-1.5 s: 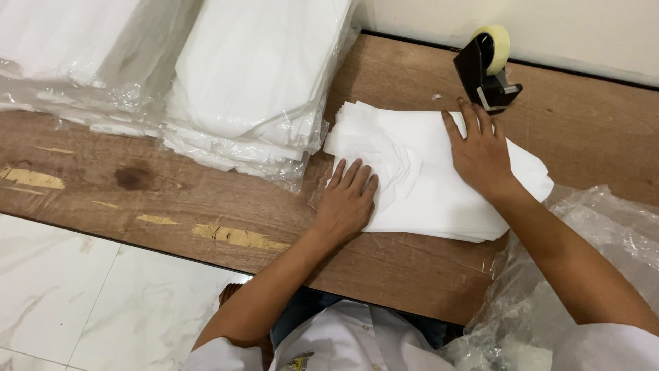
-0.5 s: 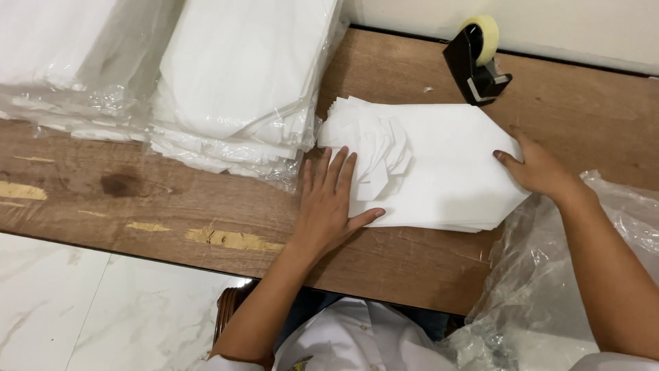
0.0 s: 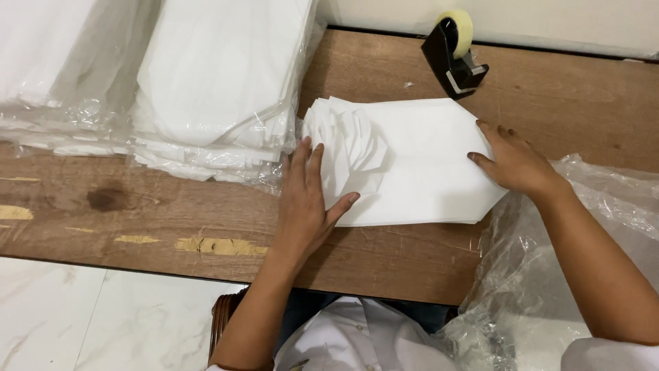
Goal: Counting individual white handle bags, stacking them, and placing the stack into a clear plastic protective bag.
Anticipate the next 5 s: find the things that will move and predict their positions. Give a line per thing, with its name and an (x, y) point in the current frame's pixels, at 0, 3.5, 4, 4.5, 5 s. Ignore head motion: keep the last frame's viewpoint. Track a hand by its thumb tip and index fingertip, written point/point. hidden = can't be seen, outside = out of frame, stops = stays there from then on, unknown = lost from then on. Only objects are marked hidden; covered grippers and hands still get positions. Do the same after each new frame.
clear plastic bag: hidden hidden hidden (519, 60) (361, 11)
left hand: (356, 193)/(321, 149) (493, 281)/(531, 260) (532, 79)/(524, 40) (448, 0)/(431, 23) outside/(256, 41)

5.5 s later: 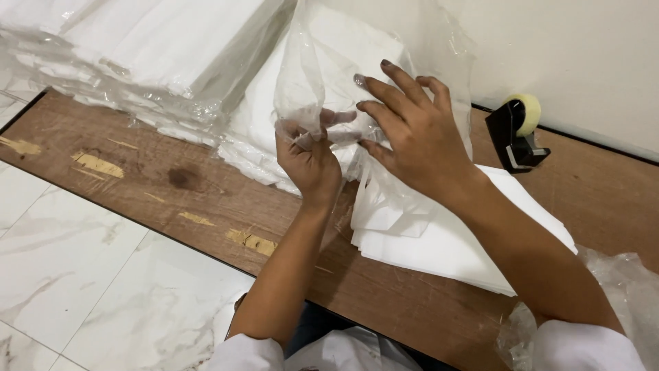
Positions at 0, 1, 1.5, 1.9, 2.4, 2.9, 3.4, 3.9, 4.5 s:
clear plastic bag: (371, 98) (322, 117) (312, 124) (315, 135) (339, 152) stops
left hand: (310, 124)/(313, 127) (332, 188)/(322, 172) (277, 191)/(262, 184) (346, 268)/(325, 262) (378, 240)/(356, 239) (389, 240)/(371, 251) (393, 241)/(395, 216) (379, 226)/(388, 207) (385, 230)/(392, 200)
right hand: (362, 140)/(363, 105) (390, 23)/(350, 22) (357, 63)/(347, 70) (359, 103)/(341, 101) (475, 94)/(454, 88) (425, 192)/(424, 161) (422, 157)/(412, 153) (393, 160)/(392, 143) (396, 191)/(391, 166)

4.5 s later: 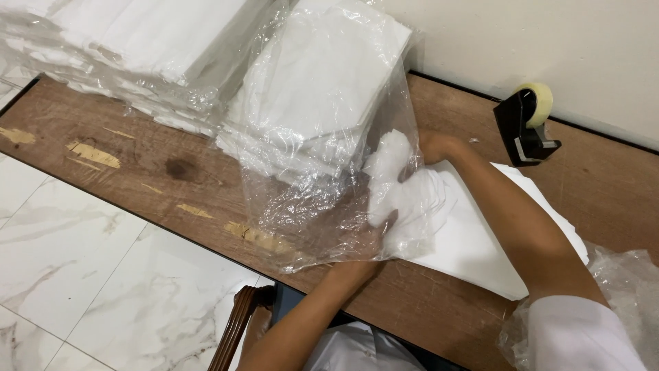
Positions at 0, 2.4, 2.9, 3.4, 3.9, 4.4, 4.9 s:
stack of white handle bags: (472, 222) outside (599, 294) (540, 250) (474, 202) (485, 211) (451, 253)
clear plastic bag: (335, 144) (469, 194) (465, 157) (505, 110) (550, 112) (538, 111) (460, 139)
left hand: (389, 224)/(396, 194) (502, 186)/(501, 189) (551, 136)/(544, 142) (613, 153)/(648, 145) (632, 189)/(643, 199) (491, 150)/(422, 90) (424, 232)/(415, 224)
right hand: (400, 184)/(395, 158) outside (561, 230)/(571, 173) (547, 182)/(569, 146) (562, 147)/(594, 114) (573, 131)/(588, 112) (481, 154)/(518, 152)

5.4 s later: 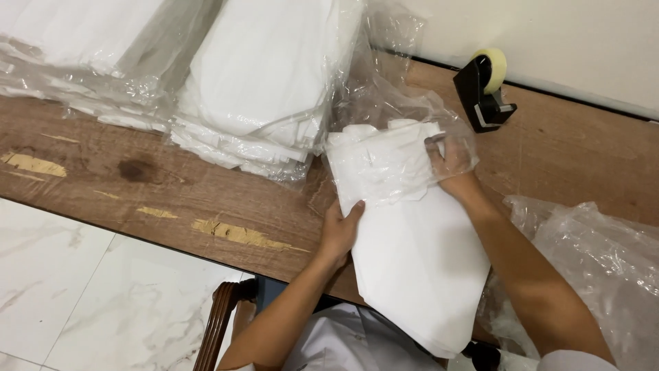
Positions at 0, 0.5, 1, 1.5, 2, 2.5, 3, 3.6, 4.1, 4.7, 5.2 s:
stack of white handle bags: (410, 235) (406, 230) (412, 246) (416, 224) (402, 209) (402, 181) (396, 172) (400, 158) (409, 161) (406, 148) (406, 148)
clear plastic bag: (396, 113) (399, 117) (399, 117) (411, 143) (408, 152) (411, 160) (401, 158) (402, 163) (412, 163) (407, 160) (413, 163)
left hand: (364, 198)/(362, 194) (359, 197)/(359, 192) (362, 202)/(366, 201) (377, 235)/(378, 238) (449, 236)/(451, 208) (471, 254)/(479, 254) (389, 268)/(397, 247) (366, 253)/(350, 201) (363, 230)/(356, 201) (338, 243)/(344, 211) (379, 255)/(395, 231)
right hand: (425, 142)/(431, 140) (470, 250)/(485, 218) (472, 251)/(470, 225) (464, 226)/(465, 211) (460, 217)/(472, 204) (472, 224)/(483, 218) (440, 237)/(482, 211) (469, 229)/(473, 215) (454, 237)/(468, 219) (462, 223)/(468, 205) (506, 272)/(482, 248)

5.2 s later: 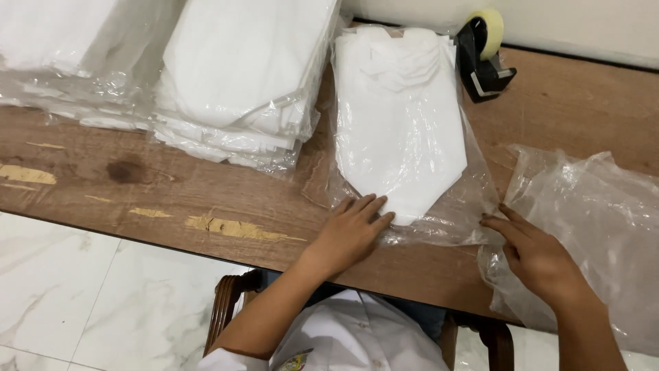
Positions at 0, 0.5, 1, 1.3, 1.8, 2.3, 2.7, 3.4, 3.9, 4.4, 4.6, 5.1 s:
left hand: (376, 237)/(390, 212) (352, 244)/(357, 227) (353, 253)/(355, 249) (373, 260)/(363, 247) (357, 244)/(359, 238) (376, 270)/(382, 237) (383, 252)/(386, 241) (350, 215)/(350, 215) (342, 196)/(343, 205) (343, 193)/(348, 201) (342, 195)/(347, 201) (338, 197)/(340, 206)
right hand: (509, 246)/(483, 222) (520, 237)/(508, 220) (443, 244)/(439, 227) (443, 254)/(439, 249) (425, 258)/(408, 234) (421, 274)/(413, 258) (421, 263)/(417, 254) (430, 207)/(423, 199) (497, 222)/(487, 204) (511, 55)/(517, 63) (488, 53)/(500, 60) (519, 61)/(522, 66)

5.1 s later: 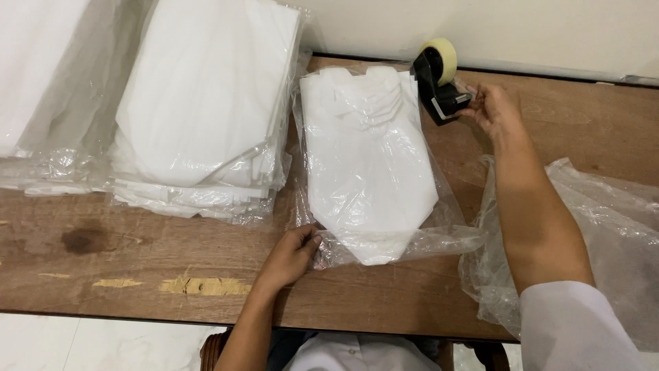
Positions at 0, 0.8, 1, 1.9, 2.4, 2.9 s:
piece of clear tape: (468, 95) (416, 239) (389, 243) hidden hidden hidden
left hand: (321, 240)/(324, 248) (321, 234)/(317, 246) (320, 241)/(321, 245) (313, 244)/(312, 232) (352, 155)/(342, 132) (360, 155)/(338, 126)
right hand: (474, 89)/(478, 92) (422, 248)/(416, 253) (404, 257)/(418, 256) (390, 179)/(384, 166) (367, 147)/(373, 124) (363, 146)/(373, 122)

